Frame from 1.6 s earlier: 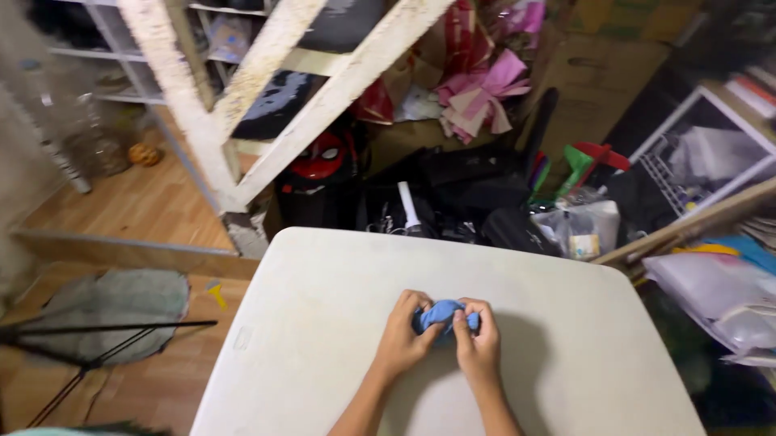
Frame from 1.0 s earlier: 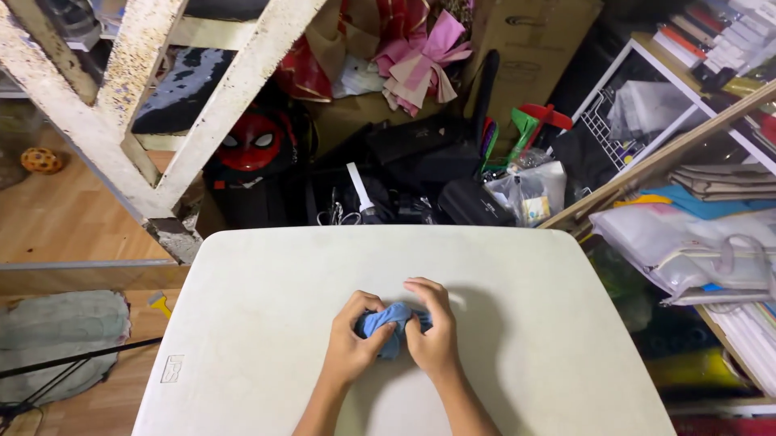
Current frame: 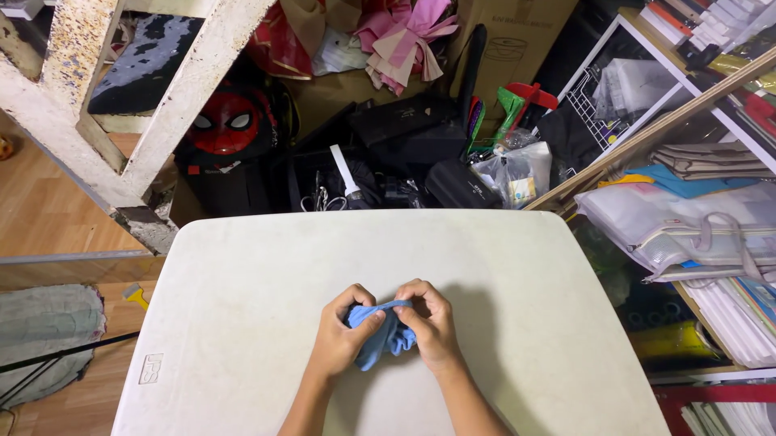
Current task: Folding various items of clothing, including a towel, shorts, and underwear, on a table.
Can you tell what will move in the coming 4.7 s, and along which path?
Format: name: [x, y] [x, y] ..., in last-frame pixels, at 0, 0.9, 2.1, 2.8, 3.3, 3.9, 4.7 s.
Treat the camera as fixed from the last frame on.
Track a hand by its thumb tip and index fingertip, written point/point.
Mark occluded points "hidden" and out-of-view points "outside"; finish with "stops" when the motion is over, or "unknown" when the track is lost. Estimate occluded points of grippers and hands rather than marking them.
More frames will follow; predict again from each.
light blue underwear: [383, 331] [375, 293] [392, 303] [435, 276] [437, 320] [373, 285] [366, 285]
left hand: [380, 316]/[367, 314] [354, 300]/[335, 298] [338, 300]/[335, 301] [372, 330]/[381, 308] [406, 334]/[406, 289] [333, 290]/[325, 278] [292, 282]/[285, 275]
right hand: [399, 308]/[404, 302] [421, 294]/[418, 289] [447, 285]/[441, 281] [498, 275]/[451, 247] [479, 281]/[429, 269] [399, 306]/[407, 284] [433, 287]/[440, 280]

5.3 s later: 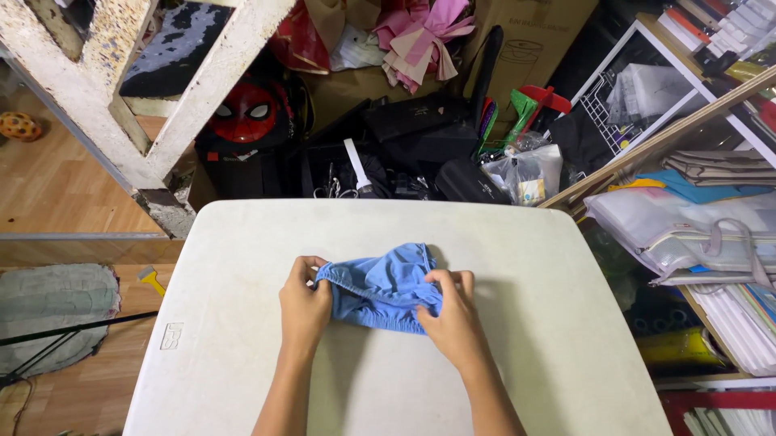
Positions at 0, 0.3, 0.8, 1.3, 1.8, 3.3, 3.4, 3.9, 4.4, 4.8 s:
light blue underwear: [382, 288] [388, 283] [386, 291] [378, 314] [367, 354] [364, 357] [352, 359] [356, 393] [410, 417] [415, 414]
left hand: [322, 272]/[322, 267] [318, 284]/[332, 264] [325, 353]/[329, 322] [309, 361]/[323, 328] [289, 406]/[300, 383] [358, 392]/[358, 366] [387, 432]/[378, 400] outside outside [345, 362]/[334, 343]
right hand: [415, 314]/[425, 275] [449, 304]/[439, 284] [458, 330]/[438, 297] [460, 353]/[443, 315] outside/[416, 429] outside/[459, 416] outside/[440, 412] outside outside/[480, 432] [459, 350]/[464, 340]

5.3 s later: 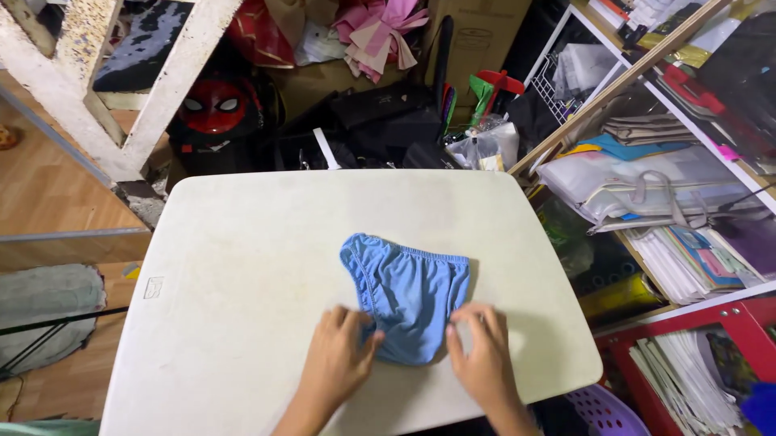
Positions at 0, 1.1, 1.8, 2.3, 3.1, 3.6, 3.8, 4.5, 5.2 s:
light blue underwear: [406, 293] [398, 311] [394, 333] [396, 331] [394, 312] [393, 313] [393, 311] [392, 316] [391, 309]
left hand: [374, 335]/[365, 317] [362, 367]/[358, 363] [342, 399]/[335, 361] [357, 268]/[346, 246] [363, 403]/[372, 386] [358, 365]/[365, 354] [365, 375]/[372, 356] [376, 369]/[372, 358] [379, 360]/[378, 340]
right hand: [451, 329]/[456, 315] [418, 361]/[427, 362] [420, 394]/[431, 369] [457, 300]/[466, 292] [428, 394]/[427, 377] [424, 364]/[424, 355] [427, 366]/[422, 354] [418, 365]/[420, 361] [406, 366]/[408, 349]

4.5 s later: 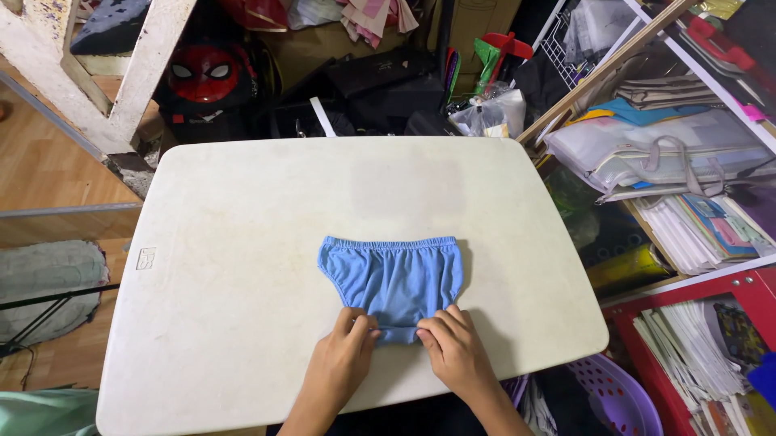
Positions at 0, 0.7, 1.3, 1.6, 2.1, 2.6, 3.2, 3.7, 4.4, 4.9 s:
light blue underwear: [393, 285] [392, 278] [392, 275] [394, 269] [389, 256] [387, 250] [389, 239] [385, 243] [383, 252] [384, 258]
left hand: [378, 336]/[373, 326] [380, 327]/[379, 308] [380, 318]/[382, 300] [382, 285]/[373, 273] [376, 278]/[373, 259] [381, 266]/[375, 245] [364, 239]/[366, 233] [350, 245]/[349, 238] [343, 259]/[328, 250] [345, 248]/[327, 231]
right hand: [419, 332]/[422, 328] [407, 333]/[409, 317] [406, 324]/[409, 303] [410, 296]/[411, 278] [405, 287]/[407, 264] [408, 248]/[410, 237] [406, 258]/[414, 235] [415, 251]/[418, 238] [387, 262]/[388, 229] [376, 271]/[368, 250]

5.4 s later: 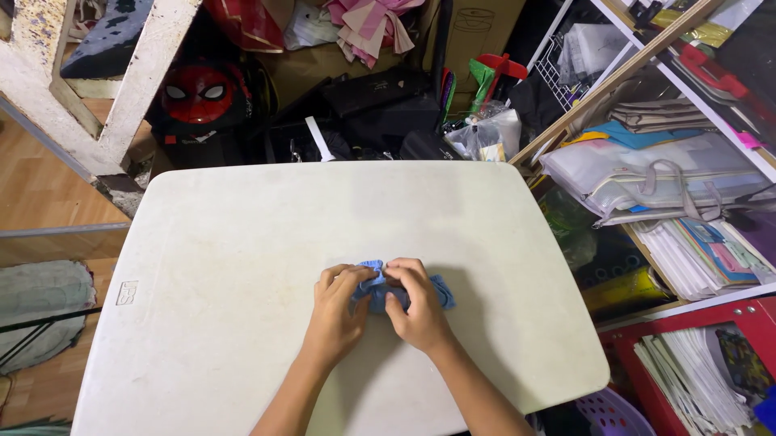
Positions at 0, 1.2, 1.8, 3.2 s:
light blue underwear: [390, 289] [400, 298] [402, 302] [397, 320]
left hand: [364, 299]/[369, 272] [381, 311]/[379, 275] [378, 323]/[384, 285] [391, 342]/[397, 327]
right hand: [388, 295]/[383, 275] [396, 302]/[396, 289] [423, 298]/[422, 290] [404, 354]/[411, 312]

